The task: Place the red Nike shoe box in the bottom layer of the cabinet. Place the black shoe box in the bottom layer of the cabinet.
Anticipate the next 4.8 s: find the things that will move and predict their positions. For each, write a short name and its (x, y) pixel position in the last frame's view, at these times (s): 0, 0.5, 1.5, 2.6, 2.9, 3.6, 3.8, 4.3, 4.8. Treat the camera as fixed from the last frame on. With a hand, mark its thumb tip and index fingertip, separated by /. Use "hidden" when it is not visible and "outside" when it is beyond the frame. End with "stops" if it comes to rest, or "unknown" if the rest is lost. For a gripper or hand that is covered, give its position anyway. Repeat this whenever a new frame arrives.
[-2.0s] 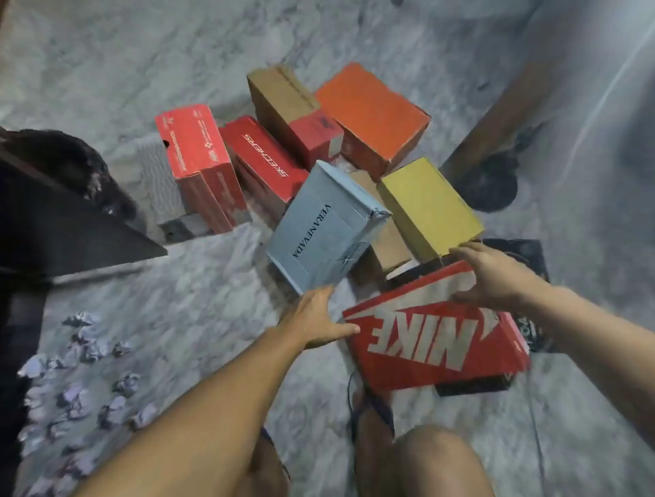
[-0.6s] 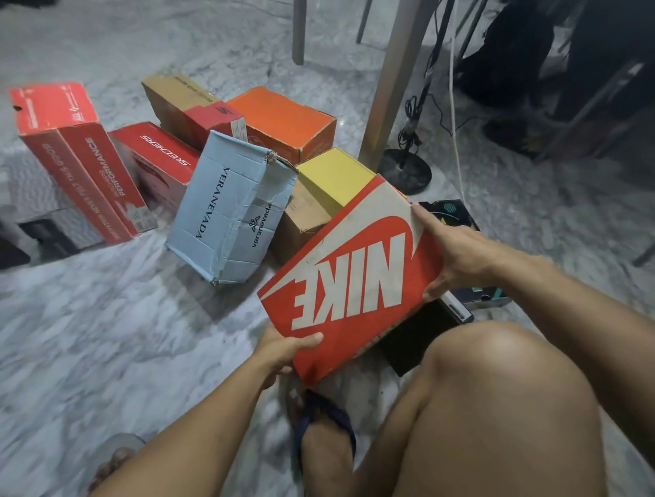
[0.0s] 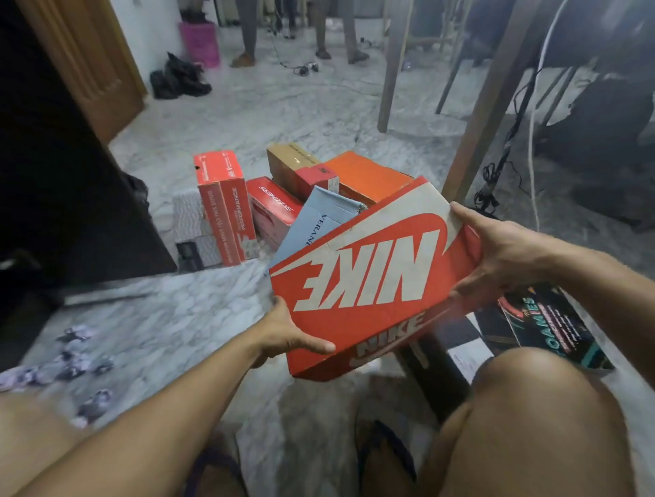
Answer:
red Nike shoe box: (374, 282) (202, 256) outside outside outside outside stops
black Onitsuka Tiger shoe box: (450, 364) (450, 364) (450, 364) (450, 364) (450, 364) (450, 364) (450, 364) (450, 364) (444, 330)
left hand: (340, 340)/(307, 289) (181, 319)/(169, 274) outside outside outside outside (48, 259)/(32, 282) (286, 248)/(272, 237) (414, 293)/(414, 277)
right hand: (448, 295)/(446, 203) (312, 254)/(314, 181) (64, 305)/(57, 260) outside outside outside (91, 243)/(94, 231) (330, 243)/(335, 225) (457, 360)/(481, 322)

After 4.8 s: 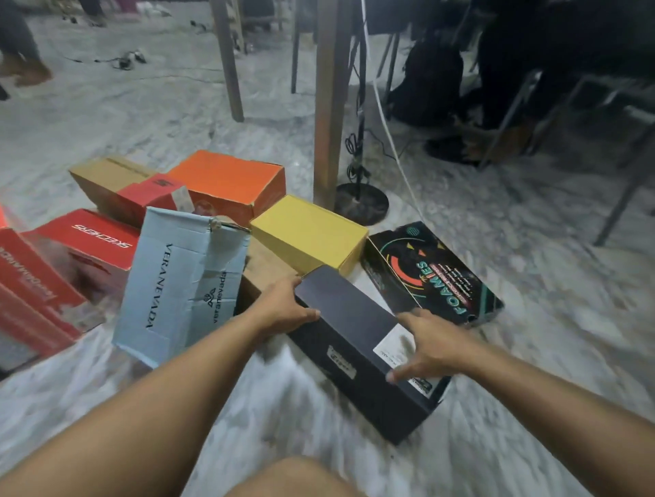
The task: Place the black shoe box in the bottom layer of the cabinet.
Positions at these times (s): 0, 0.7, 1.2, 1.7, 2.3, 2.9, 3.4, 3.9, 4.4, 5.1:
black Onitsuka Tiger shoe box: (363, 348) (361, 354) (366, 340) (363, 339) (360, 313) (117, 312) outside hidden hidden hidden
left hand: (319, 314)/(315, 292) (305, 334)/(291, 296) (310, 376)/(287, 319) (312, 359)/(285, 319) (297, 331)/(279, 277) (82, 326)/(51, 249) outside unknown
right hand: (386, 382)/(398, 318) (431, 354)/(421, 330) (388, 405)/(445, 342) (395, 395)/(436, 337) (412, 364)/(444, 283) (253, 309)/(287, 219) outside outside outside unknown

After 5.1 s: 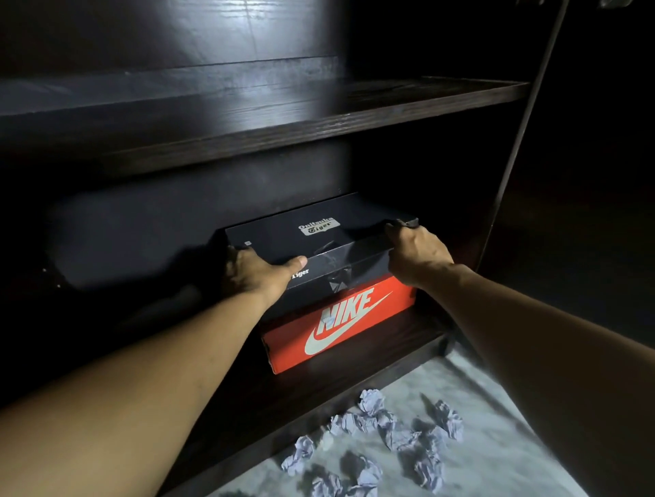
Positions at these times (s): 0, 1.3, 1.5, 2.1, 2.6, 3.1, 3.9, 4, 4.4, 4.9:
black Onitsuka Tiger shoe box: (319, 251) hidden hidden hidden hidden hidden hidden hidden hidden (339, 270)

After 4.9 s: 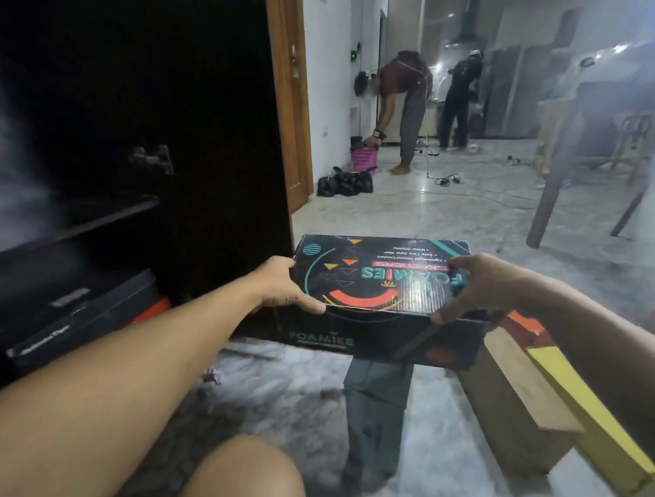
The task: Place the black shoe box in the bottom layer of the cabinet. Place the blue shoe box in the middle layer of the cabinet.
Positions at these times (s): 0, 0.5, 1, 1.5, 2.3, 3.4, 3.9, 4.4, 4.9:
black Foamies shoe box: (379, 297) (243, 319) (147, 313) (68, 292) (45, 284) (74, 287) stops
light blue Veranevada shoe box: (377, 410) (377, 410) (377, 410) (377, 410) (377, 410) (377, 410) (380, 370) (429, 391) (444, 401)
left hand: (325, 310)/(310, 277) (191, 338)/(160, 299) (99, 338)/(43, 316) (24, 314)/outside (3, 297)/outside (345, 334)/(329, 344) (357, 340)/(380, 365) (370, 401)/(377, 411) (392, 425)/(388, 428)
right hand: (433, 331)/(436, 281) (290, 336)/(304, 291) (192, 308)/(206, 285) (121, 276)/(134, 260) (114, 267)/(110, 232) (366, 320)/(366, 306) (394, 352)/(400, 310) (432, 348)/(454, 356) (480, 383)/(511, 376)

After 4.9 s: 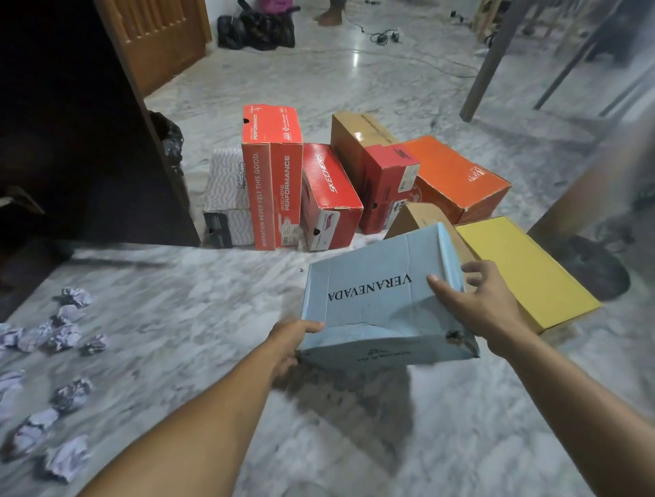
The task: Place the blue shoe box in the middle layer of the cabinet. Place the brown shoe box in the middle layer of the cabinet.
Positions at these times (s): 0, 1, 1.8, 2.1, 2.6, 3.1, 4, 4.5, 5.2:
light blue Veranevada shoe box: (384, 299) (113, 192) outside outside outside outside hidden hidden hidden
plain brown shoe box: (425, 223) (425, 223) (425, 223) (425, 223) (425, 223) (425, 223) (425, 223) (462, 270) (435, 290)
left hand: (323, 327)/(318, 328) outside unknown
right hand: (428, 276)/(461, 264) (91, 177)/(167, 89) unknown

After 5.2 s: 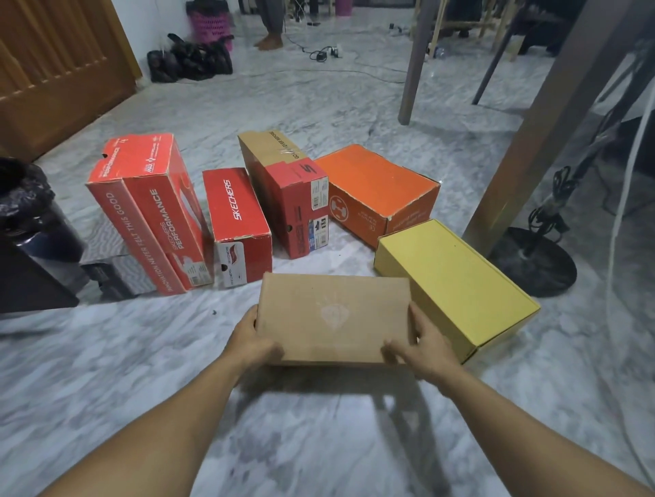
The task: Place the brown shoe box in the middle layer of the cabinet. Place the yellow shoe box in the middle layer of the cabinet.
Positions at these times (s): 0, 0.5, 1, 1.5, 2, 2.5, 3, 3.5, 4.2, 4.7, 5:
plain brown shoe box: (336, 320) (316, 307) (209, 255) outside outside hidden outside outside outside outside hidden
left hand: (282, 353)/(275, 313) (264, 346)/(247, 297) (89, 305)/(89, 261) outside unknown
right hand: (386, 340)/(408, 299) (367, 330)/(389, 285) (261, 268)/(302, 230) outside unknown

